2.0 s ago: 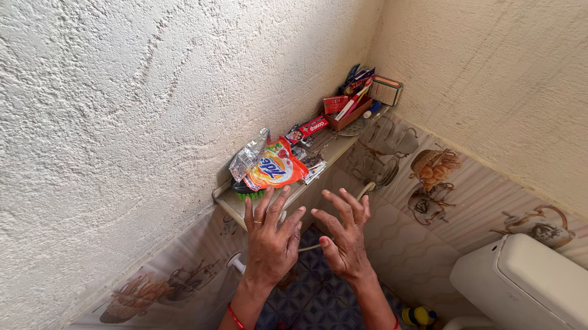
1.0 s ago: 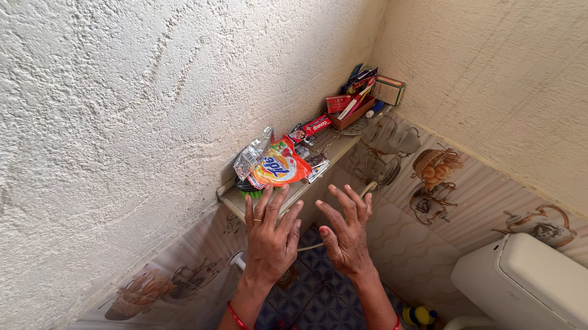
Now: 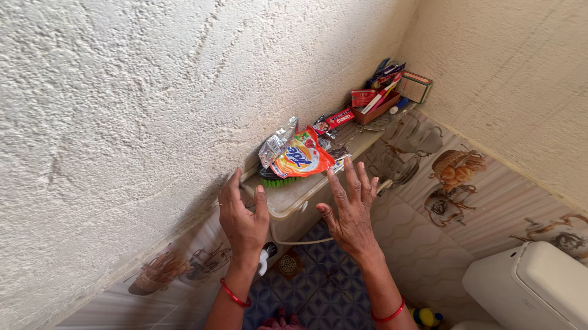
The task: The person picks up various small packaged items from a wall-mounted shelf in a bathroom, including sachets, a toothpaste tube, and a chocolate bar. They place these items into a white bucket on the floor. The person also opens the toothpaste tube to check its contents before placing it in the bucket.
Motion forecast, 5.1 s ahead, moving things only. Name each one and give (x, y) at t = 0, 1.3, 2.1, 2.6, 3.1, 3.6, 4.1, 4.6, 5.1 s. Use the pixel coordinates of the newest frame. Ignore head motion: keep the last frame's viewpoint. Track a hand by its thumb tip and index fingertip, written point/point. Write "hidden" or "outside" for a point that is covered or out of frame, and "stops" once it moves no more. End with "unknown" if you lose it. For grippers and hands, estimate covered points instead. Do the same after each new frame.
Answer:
blue Comfort sachet with silver back: (277, 143) (347, 173) (310, 189) (316, 203) (317, 203) (349, 234) (371, 282) outside outside
left hand: (260, 189)/(238, 170) (317, 194)/(310, 176) (281, 171)/(296, 179) (318, 200)/(305, 208) (319, 206)/(329, 206) (337, 257)/(338, 258) (360, 296)/(361, 294) outside outside
right hand: (316, 206)/(327, 171) (345, 183)/(340, 182) (332, 209)/(337, 189) (338, 205)/(339, 191) (335, 211)/(338, 189) (340, 225)/(357, 207) (379, 275)/(395, 254) outside outside

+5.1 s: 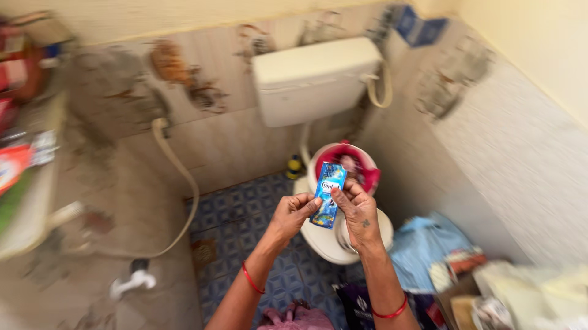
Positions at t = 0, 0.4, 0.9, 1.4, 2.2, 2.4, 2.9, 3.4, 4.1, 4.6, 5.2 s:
blue Comfort sachet with silver back: (328, 194) (384, 214) (382, 222) (357, 229) stops
orange Tide detergent packet: (11, 167) (11, 167) (11, 167) (11, 167) (11, 167) (11, 167) (11, 167) outside (46, 192) (88, 195) (283, 161)
left hand: (319, 200)/(326, 204) (350, 201)/(352, 200) (350, 207)/(350, 205) (346, 197)/(347, 196) (236, 204)/(241, 192) (189, 225)/(196, 211) (65, 278)/(73, 258) (4, 279)/(17, 259) outside/(7, 239) (47, 241)/(68, 239) (258, 182)/(262, 170)
right hand: (336, 191)/(332, 184) (390, 209)/(392, 203) (388, 216)/(390, 216) (381, 199)/(382, 196) (262, 180)/(260, 174) (216, 195)/(213, 188) (92, 220)/(85, 213) (11, 191)/outside (38, 218)/(50, 169) (95, 211)/(96, 180) (300, 180)/(301, 173)

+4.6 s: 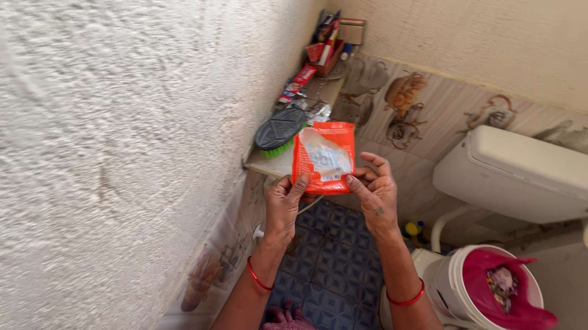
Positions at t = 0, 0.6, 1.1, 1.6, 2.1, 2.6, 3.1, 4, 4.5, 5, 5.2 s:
orange Tide detergent packet: (324, 158) (480, 229) outside outside outside stops
red Closeup toothpaste box: (298, 83) (298, 83) (298, 83) (298, 83) (298, 83) (298, 83) (298, 83) (298, 83) (298, 83) (298, 83) (277, 85)
dark oval scrub brush with green bristles: (280, 130) (280, 130) (280, 130) (280, 130) (280, 130) (280, 130) (280, 130) (280, 130) (280, 130) (255, 136) (255, 139)
left hand: (304, 176)/(309, 182) (455, 234)/(452, 223) outside/(530, 301) (540, 326)/(520, 306) (533, 314)/(510, 296) (511, 269)/(497, 249) (401, 218)/(388, 194) (274, 177)/(261, 154) (254, 159)/(235, 135) (255, 157)/(249, 152) (259, 162)/(247, 153)
right hand: (350, 178)/(362, 157) (504, 260)/(505, 254) outside outside outside (584, 294)/outside (447, 223)/(473, 205) (317, 171)/(330, 150) (294, 148)/(297, 128) (291, 110)/(276, 88) (282, 106)/(265, 87)

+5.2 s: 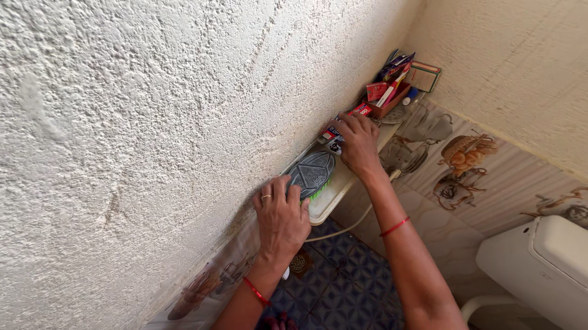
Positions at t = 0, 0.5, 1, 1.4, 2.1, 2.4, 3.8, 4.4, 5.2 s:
red Closeup toothpaste box: (346, 123) (383, 133) (402, 201) (390, 234) (394, 236) (396, 233) (368, 306) outside outside
left hand: (308, 202)/(298, 190) (325, 191)/(322, 173) (377, 230)/(374, 192) (378, 235)/(380, 206) (356, 242)/(367, 228) (362, 250)/(363, 243) (373, 310)/(375, 291) outside outside
right hand: (344, 144)/(333, 122) (385, 136)/(399, 121) (414, 224)/(421, 186) (378, 240)/(392, 216) (402, 256)/(418, 230) (402, 241)/(420, 213) (347, 329)/(371, 295) outside outside

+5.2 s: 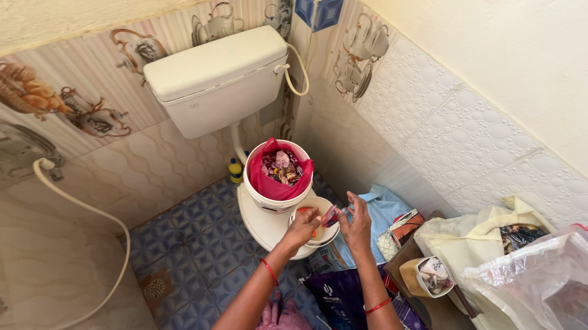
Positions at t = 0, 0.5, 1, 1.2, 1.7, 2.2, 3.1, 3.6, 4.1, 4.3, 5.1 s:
red Closeup toothpaste box: (331, 216) (315, 232) hidden hidden hidden hidden hidden hidden hidden hidden hidden
left hand: (319, 217)/(317, 209) (308, 208)/(309, 197) (232, 210)/(232, 194) (165, 227)/(164, 208) outside outside outside outside outside outside outside
right hand: (336, 208)/(348, 192) (318, 206)/(320, 197) (235, 213)/(232, 201) (176, 229)/(171, 218) (5, 307)/outside outside outside outside outside outside outside

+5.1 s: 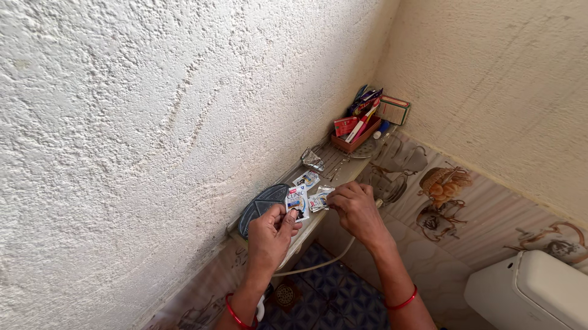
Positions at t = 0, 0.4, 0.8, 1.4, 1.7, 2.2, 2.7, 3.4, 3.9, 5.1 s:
white Clinic Plus shampoo sachet: (297, 203) (295, 201) (295, 201) (289, 200) (293, 190) (312, 195) (316, 200) (287, 196) (284, 195) (281, 196)
purple and silver sachet: (321, 199) (317, 198) (313, 201) (324, 185) (339, 193) (331, 200) (322, 208) (294, 200) (291, 199) (355, 193)
white Clinic Plus shampoo sachet: hidden hidden hidden (317, 201) (317, 201) hidden hidden (322, 198) (324, 197) (296, 203)
left hand: (296, 211)/(297, 217) (295, 208)/(295, 216) (293, 209)/(294, 216) (290, 209)/(270, 182) (302, 207)/(304, 200) (319, 213)/(320, 212) (317, 220)/(308, 202) (288, 209)/(291, 210) (285, 208)/(288, 207) (290, 212)/(289, 208)
right hand: (336, 207)/(329, 202) (316, 211)/(317, 206) (315, 210)/(316, 208) (336, 190)/(328, 187) (348, 195)/(348, 189) (329, 215)/(348, 178) (336, 209)/(346, 183) (338, 209)/(333, 201) (339, 196)/(332, 192) (367, 189)/(368, 181)

